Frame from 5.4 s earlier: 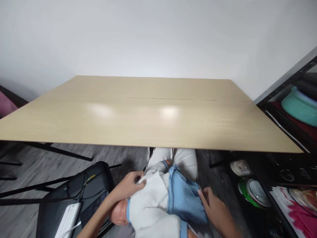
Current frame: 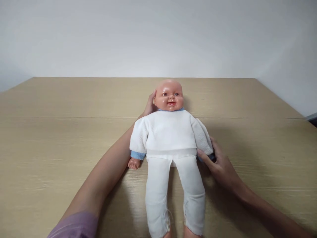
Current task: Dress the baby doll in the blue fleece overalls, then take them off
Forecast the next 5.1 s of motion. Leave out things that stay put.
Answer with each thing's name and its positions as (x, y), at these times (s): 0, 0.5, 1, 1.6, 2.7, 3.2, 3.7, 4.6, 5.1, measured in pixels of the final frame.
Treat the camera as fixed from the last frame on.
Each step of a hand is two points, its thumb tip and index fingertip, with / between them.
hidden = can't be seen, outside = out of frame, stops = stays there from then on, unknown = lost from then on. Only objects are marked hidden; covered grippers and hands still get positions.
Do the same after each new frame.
right hand: (197, 149)/(201, 135) (197, 152)/(203, 135) (196, 151)/(203, 134) (196, 150)/(202, 134) (207, 161)/(205, 142) outside outside unknown

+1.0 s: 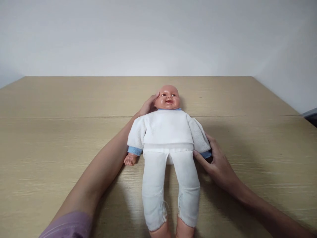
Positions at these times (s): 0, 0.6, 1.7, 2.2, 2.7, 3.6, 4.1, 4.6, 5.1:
baby doll in white outfit: (168, 143) (168, 144) (170, 146) (170, 152) stops
left hand: (159, 92)/(169, 94) (161, 93)/(170, 97) (136, 125)/(138, 121) outside outside/(194, 228) unknown
right hand: (194, 150)/(200, 132) (194, 149)/(199, 132) (205, 159)/(202, 140) outside outside unknown

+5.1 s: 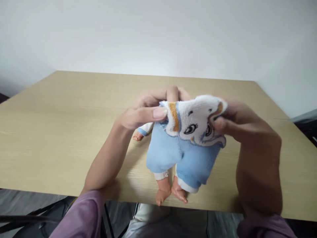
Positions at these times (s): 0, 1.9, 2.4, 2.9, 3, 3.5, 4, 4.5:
blue fleece overalls: (184, 142) (193, 128) (200, 127) (187, 148) (189, 155) (180, 178) (172, 174) (171, 152)
right hand: (205, 129)/(197, 124) (204, 123)/(194, 107) (207, 129)/(192, 122) (195, 158)/(177, 139) (197, 169)/(176, 140) (178, 180)/(172, 159) (173, 171)/(170, 160) (173, 150)/(174, 145)

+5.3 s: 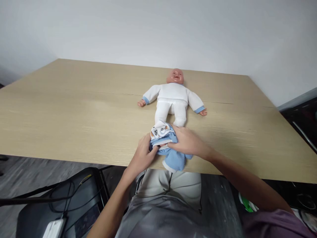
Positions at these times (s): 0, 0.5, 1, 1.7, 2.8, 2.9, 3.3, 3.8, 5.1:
blue fleece overalls: (168, 145) (170, 132) (172, 135) (176, 134) (180, 132) (180, 131) (180, 127) (180, 126) (180, 143)
left hand: (158, 144)/(159, 138) (155, 131)/(155, 128) (152, 135)/(153, 127) (178, 127)/(173, 121) (178, 130)/(178, 129) (179, 132)/(179, 130) (176, 136)/(178, 132) (180, 136)/(180, 131) (178, 144)/(181, 132)
right hand: (167, 143)/(167, 134) (170, 135)/(168, 127) (180, 132)/(177, 126) (185, 137)/(182, 133) (192, 135)/(180, 132) (195, 139)/(180, 135) (195, 131)/(189, 137) (189, 129)/(184, 122) (188, 150)/(190, 148)

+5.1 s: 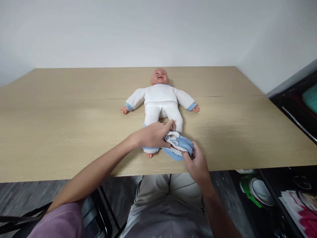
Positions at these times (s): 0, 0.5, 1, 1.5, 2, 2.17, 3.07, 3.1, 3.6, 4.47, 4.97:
baby doll in white outfit: (161, 103) (160, 104) (158, 103) (158, 103) (158, 103) (158, 103) (158, 103) (158, 103) (158, 107) stops
blue fleece overalls: (172, 143) (170, 133) (164, 130) (162, 129) (161, 125) (160, 121) (161, 122) (161, 122) (161, 125) (159, 125) (161, 121)
left hand: (170, 145)/(172, 132) (167, 136)/(170, 124) (157, 131)/(154, 124) (148, 128)/(152, 126) (144, 108)/(144, 113) (146, 102)/(145, 107) unknown
right hand: (181, 150)/(183, 148) (180, 138)/(182, 126) (173, 123)/(178, 123) (176, 114)/(177, 118) (175, 111)/(177, 115) (171, 104)/(176, 109) (176, 104)/(174, 108) (176, 103)/(173, 106) (175, 107)/(180, 110) (173, 105)/(169, 105) (177, 104)/(177, 108)

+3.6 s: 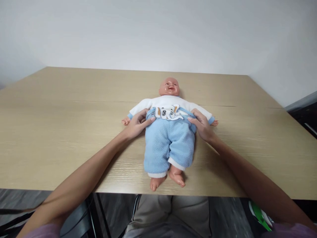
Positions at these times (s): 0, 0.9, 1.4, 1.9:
left hand: (155, 116)/(153, 118) (155, 117)/(157, 119) (154, 111)/(154, 110) unknown
right hand: (186, 116)/(192, 120) (185, 115)/(178, 114) (188, 113)/(187, 116) (186, 115)/(188, 120)

